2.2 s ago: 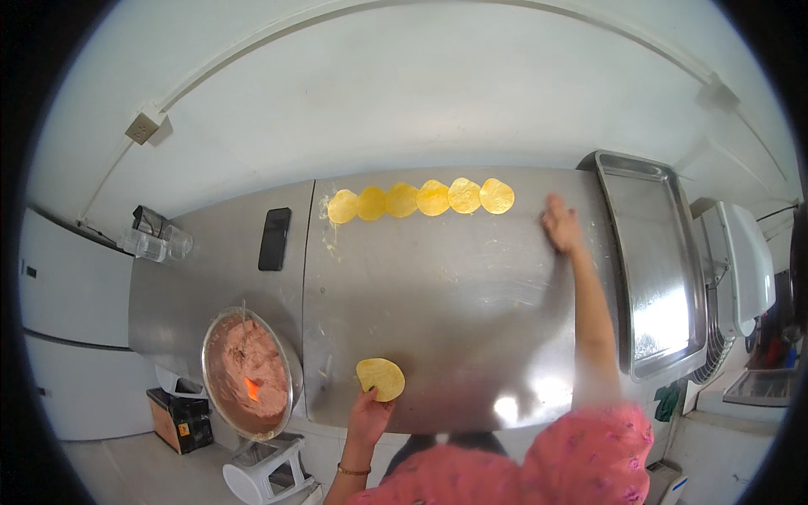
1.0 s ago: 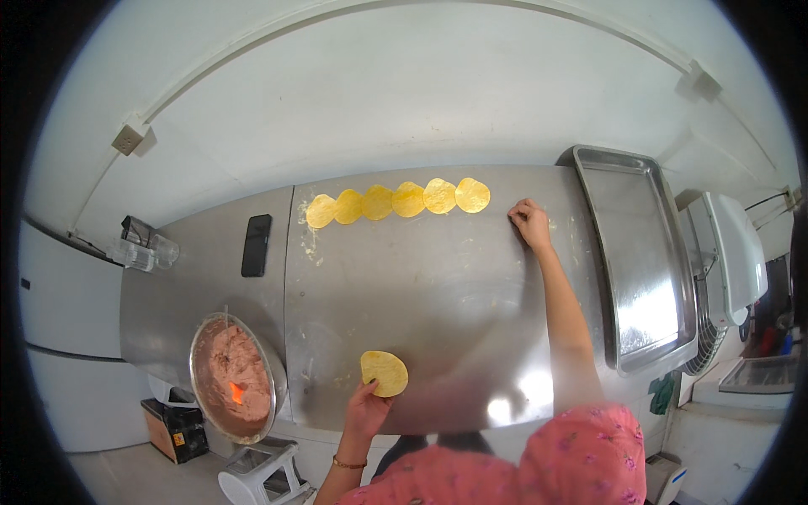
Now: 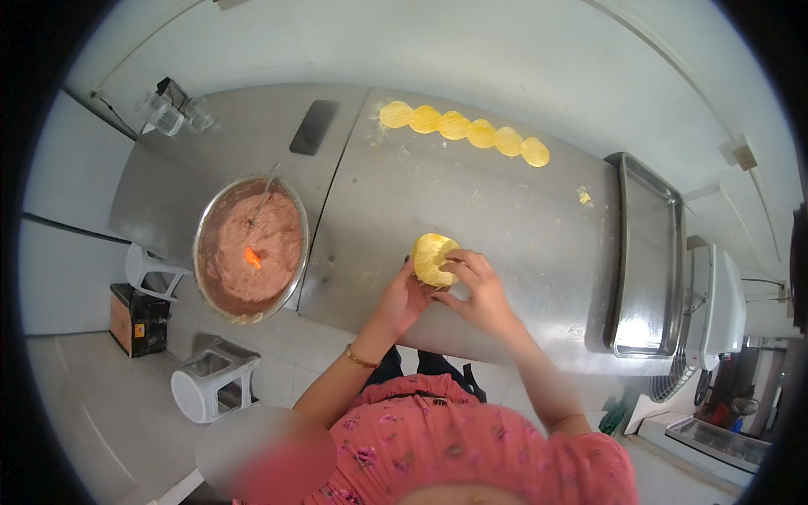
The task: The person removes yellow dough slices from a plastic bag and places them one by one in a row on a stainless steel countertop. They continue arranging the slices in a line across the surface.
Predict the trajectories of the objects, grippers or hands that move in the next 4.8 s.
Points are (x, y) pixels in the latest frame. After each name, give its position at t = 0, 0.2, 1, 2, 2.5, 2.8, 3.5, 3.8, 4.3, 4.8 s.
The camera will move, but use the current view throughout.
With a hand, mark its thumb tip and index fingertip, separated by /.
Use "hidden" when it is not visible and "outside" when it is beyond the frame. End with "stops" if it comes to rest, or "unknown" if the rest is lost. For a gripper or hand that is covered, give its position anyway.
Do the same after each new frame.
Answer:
stack of yellow dough slices: (434, 259) (427, 260) (414, 259) (421, 269) (421, 270) (426, 269) (419, 276) (419, 286) (421, 293) (420, 296)
yellow dough slice: hidden hidden hidden (429, 259) (429, 261) (454, 262) (542, 210) (565, 163) (555, 163) (551, 163)
left hand: (410, 257)/(434, 252) (403, 263)/(423, 256) (389, 259)/(410, 249) (414, 270)/(425, 259) (421, 277)/(423, 262) (426, 277)/(427, 258) (412, 285)/(413, 265) (409, 295)/(409, 274) (412, 302)/(411, 282) (411, 304)/(411, 285)
right hand: (444, 288)/(447, 269) (426, 286)/(429, 271) (462, 213)/(464, 200) (442, 272)/(440, 269) (441, 273)/(436, 268) (474, 255)/(468, 249) (552, 205)/(549, 193) (567, 181)/(570, 175) (558, 174)/(556, 168) (563, 174)/(557, 167)

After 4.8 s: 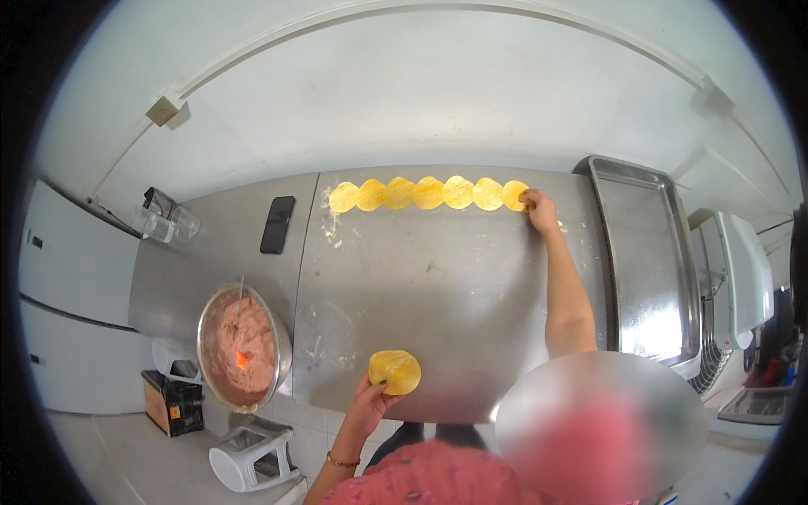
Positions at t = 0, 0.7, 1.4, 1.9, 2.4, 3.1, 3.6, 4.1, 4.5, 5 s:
stack of yellow dough slices: (394, 372) (392, 372) (350, 389) (349, 389) (367, 378) (399, 365) (406, 364) (408, 368) stops
yellow dough slice: hidden hidden (252, 441) (242, 446) (485, 288) (547, 191) (559, 197) stops
left hand: (384, 383)/(385, 363) (380, 381)/(386, 359) (333, 383)/(352, 377) (325, 384)/(348, 374) (346, 373)/(364, 364) (376, 362)/(392, 354) (386, 361)/(397, 352) (388, 365)/(401, 356) stops
right hand: (531, 202)/(523, 198) (453, 304)/(444, 292) (351, 412)/(345, 406) (396, 365)/(386, 358) (534, 254)/(540, 236) (554, 210)/(552, 201) (529, 201)/(520, 193) (527, 203)/(528, 194) (530, 201)/(525, 187) (534, 193)/(535, 185)

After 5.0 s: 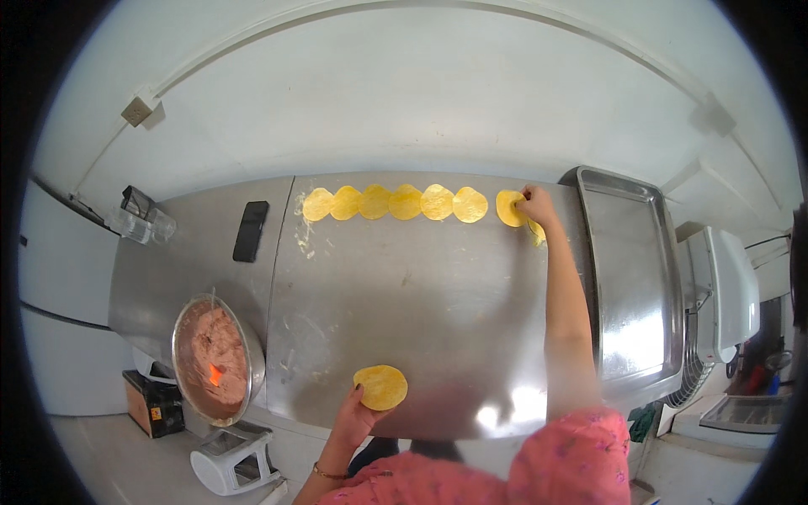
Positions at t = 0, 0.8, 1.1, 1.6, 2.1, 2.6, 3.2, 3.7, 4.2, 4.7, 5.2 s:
stack of yellow dough slices: (380, 388) (375, 392) (375, 391) (377, 386) (375, 388) (379, 384) (378, 386) (375, 384) (344, 381) (293, 403) (298, 402)
yellow dough slice: (535, 229) (535, 229) (535, 229) (535, 229) (539, 220) (544, 216) (529, 206) stops
left hand: (361, 385)/(374, 374) (355, 391)/(369, 379) (354, 390)/(370, 378) (354, 386)/(369, 374) (353, 386)/(369, 376) (355, 384)/(374, 373) (354, 384)/(372, 374) (350, 383)/(370, 372) (322, 378)/(344, 367) (282, 403)/(298, 395) (283, 397)/(302, 388)
right hand: (517, 203)/(519, 195) (505, 214)/(509, 204) (508, 213)/(509, 202) (511, 216)/(507, 206) (533, 208)/(531, 198) (553, 219)/(556, 213) (538, 217)/(540, 205) (538, 225)/(537, 213) (361, 387)/(356, 366) (300, 429)/(297, 420) (307, 411)/(303, 397)

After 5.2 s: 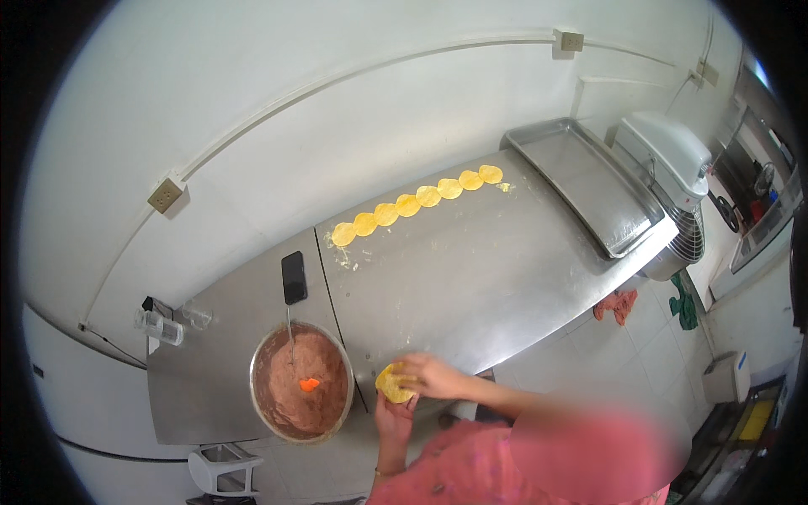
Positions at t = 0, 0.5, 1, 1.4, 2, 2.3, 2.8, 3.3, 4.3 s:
stack of yellow dough slices: (394, 383) (402, 372) (412, 357) (416, 358) (417, 363) (416, 366) (414, 342) (417, 344) (432, 336)
left hand: (378, 390)/(391, 376) (381, 380)/(393, 366) (391, 365)/(401, 353) (394, 366)/(404, 353) (396, 371)/(406, 357) (394, 374)/(404, 360) (398, 352)/(409, 339) (402, 354)/(413, 339) (425, 344)/(422, 336)
right hand: (407, 381)/(398, 369) (439, 236)/(444, 214) unknown

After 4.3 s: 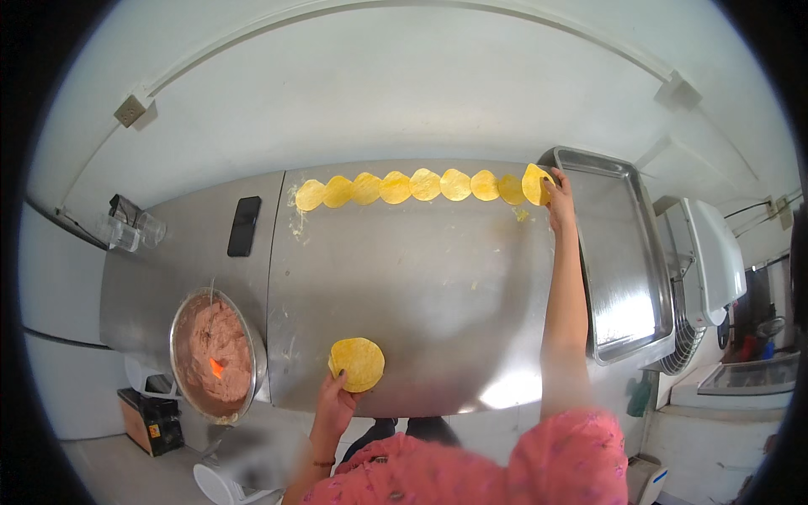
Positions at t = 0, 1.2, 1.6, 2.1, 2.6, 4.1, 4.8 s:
stack of yellow dough slices: (356, 364) (353, 361) (305, 374) (305, 391) (310, 373) (315, 388) (310, 387)
yellow dough slice: hidden hidden hidden (295, 386) (302, 368) (309, 228) (309, 223)
left hand: (343, 372)/(347, 356) (329, 367)/(343, 354) (293, 386)/(306, 374) (298, 397)/(308, 386) (304, 380)/(313, 370) (307, 402)/(311, 391) (302, 401)/(305, 388)
right hand: (547, 185)/(552, 175) (467, 241)/(473, 226) (311, 401)/(308, 390) (313, 402)/(310, 389) (321, 384)/(317, 378) (333, 225)/(344, 212) (325, 229)/(321, 218)

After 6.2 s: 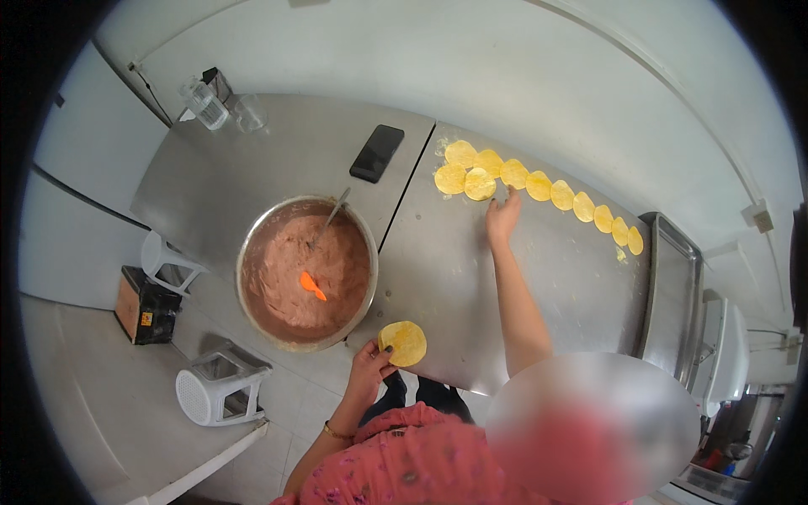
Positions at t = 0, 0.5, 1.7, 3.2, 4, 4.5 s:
stack of yellow dough slices: (403, 343) (404, 343) (407, 314) (420, 304) (413, 329) (411, 334)
yellow dough slice: hidden hidden hidden (438, 303) (520, 195) (507, 197)
left hand: (390, 349)/(390, 339) (390, 350)/(392, 339) (393, 327)/(396, 320) (408, 317)/(411, 305) (387, 337)/(399, 312) (383, 341)/(395, 319)
right hand: (491, 198)/(505, 184) (483, 209)/(483, 197) (411, 339)/(410, 333) (459, 301)/(449, 293) (533, 205)/(540, 195) (505, 216)/(503, 205)

